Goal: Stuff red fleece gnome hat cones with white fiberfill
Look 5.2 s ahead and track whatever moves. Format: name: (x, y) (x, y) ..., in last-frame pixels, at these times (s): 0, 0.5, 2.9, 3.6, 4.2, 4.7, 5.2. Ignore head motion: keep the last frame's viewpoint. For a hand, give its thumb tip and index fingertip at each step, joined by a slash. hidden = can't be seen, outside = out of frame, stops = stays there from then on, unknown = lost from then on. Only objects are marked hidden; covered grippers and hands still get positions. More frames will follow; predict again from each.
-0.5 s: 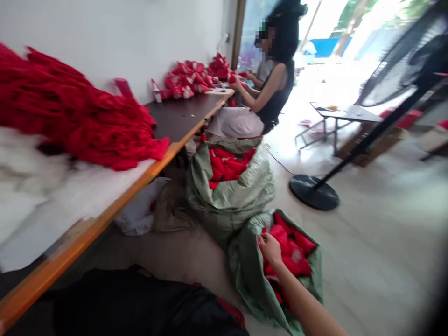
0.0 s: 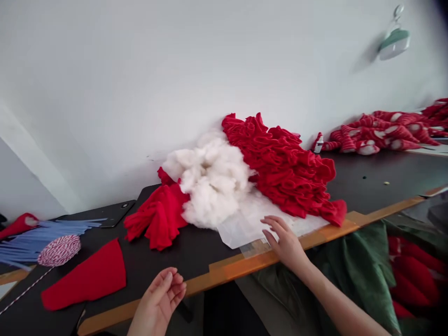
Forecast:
red fleece hat cone: hidden hidden (201, 241) (197, 245) (215, 245) (197, 249) (204, 258)
left hand: (174, 277)/(173, 273) (157, 272)/(163, 273) (199, 232)/(205, 229) (194, 236)/(200, 233) (206, 258)/(205, 247) (182, 234)/(183, 233) (191, 240)/(185, 231)
right hand: (269, 230)/(264, 223) (250, 200)/(251, 196) unknown

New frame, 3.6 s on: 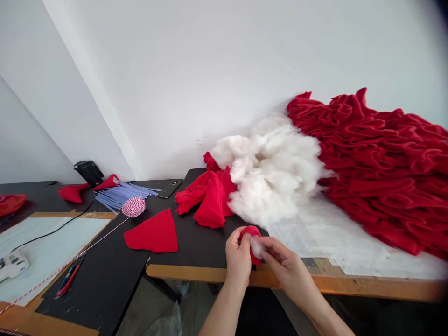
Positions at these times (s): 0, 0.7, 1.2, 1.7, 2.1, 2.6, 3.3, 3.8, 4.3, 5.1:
red fleece hat cone: (251, 243) (274, 250) (252, 247) (260, 260) (257, 260) (257, 265) (256, 261) (260, 265) (265, 271) (264, 265)
left hand: (248, 232)/(254, 231) (265, 261)/(262, 248) (236, 226)/(235, 224) (248, 237)/(237, 224) (240, 232)/(239, 226) (248, 237)/(245, 230) (247, 235)/(233, 222) (247, 237)/(253, 226) (246, 234)/(250, 231) (254, 237)/(256, 231)
right hand: (259, 249)/(252, 241) (264, 233)/(267, 233) (269, 269)/(258, 257) (257, 285)/(238, 260) (258, 277)/(244, 271) unknown

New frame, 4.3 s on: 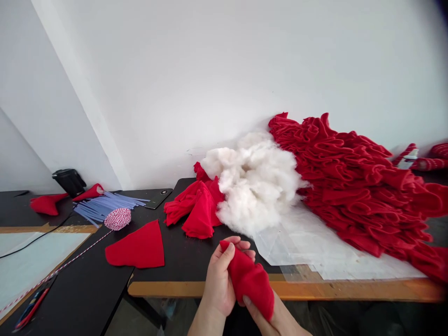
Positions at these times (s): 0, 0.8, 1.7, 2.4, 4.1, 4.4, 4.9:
red fleece hat cone: (249, 279) (248, 273) (233, 217) (266, 199) (241, 226) (246, 227) (246, 228)
white fiberfill clump: hidden hidden (258, 163) (331, 120) (249, 245) (249, 248) (249, 253)
left hand: (232, 242)/(235, 239) (239, 245)/(241, 239) (242, 205)/(243, 208) (273, 179)/(272, 176) (235, 213)/(246, 217) (247, 220)/(251, 219) (244, 219)/(249, 221)
right hand: (249, 300)/(239, 276) (240, 286)/(229, 257) (252, 172)/(252, 169) (338, 111)/(327, 114) (256, 248)/(242, 238) (250, 243)/(238, 242) (256, 255)/(245, 244)

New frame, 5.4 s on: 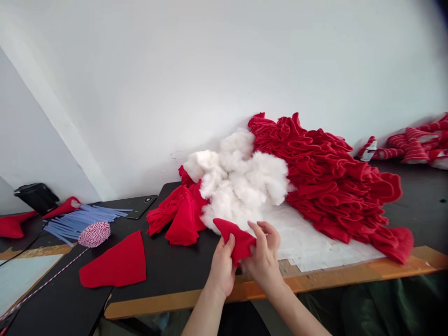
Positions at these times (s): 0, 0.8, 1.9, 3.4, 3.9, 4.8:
red fleece hat cone: (237, 240) (253, 245) (235, 246) (234, 243) (226, 244) (227, 251)
left hand: (233, 231)/(237, 227) (237, 247)/(241, 244) (229, 232)/(232, 225) (223, 229)/(225, 221) (209, 225)/(222, 220) (209, 226)/(209, 212)
right hand: (250, 247)/(245, 228) (251, 235)/(255, 237) unknown

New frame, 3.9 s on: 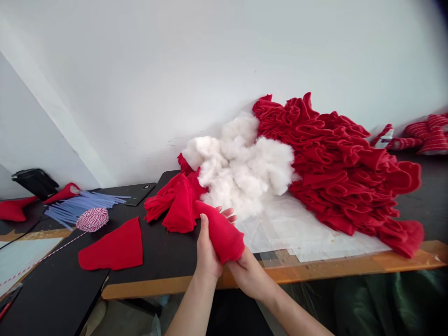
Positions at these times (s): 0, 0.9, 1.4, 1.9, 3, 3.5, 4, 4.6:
red fleece hat cone: (223, 234) (223, 241) (231, 235) (224, 238) (213, 227) (213, 227) (217, 225) (209, 224)
left hand: (205, 214)/(220, 209) (205, 215)/(206, 200) (225, 214)/(227, 206) (206, 213)/(216, 211) (198, 215)/(218, 210) (200, 217)/(219, 215) unknown
right hand: (224, 251)/(213, 226) (224, 256)/(206, 235) unknown

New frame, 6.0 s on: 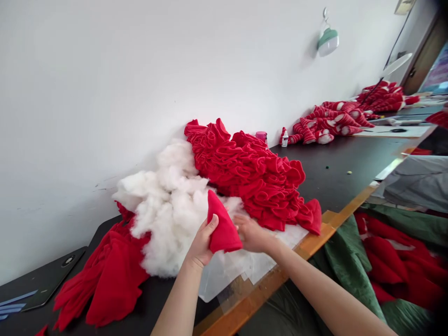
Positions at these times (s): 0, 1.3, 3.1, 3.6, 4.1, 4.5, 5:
red fleece hat cone: (222, 228) (207, 255) (170, 291) (164, 297) (155, 294) (165, 292) (175, 291)
white fiberfill clump: hidden (221, 282) (176, 322) (166, 332) (167, 311) (176, 307) (178, 315)
left hand: (220, 214)/(229, 211) (208, 246)/(225, 245) (156, 291)/(168, 266) unknown

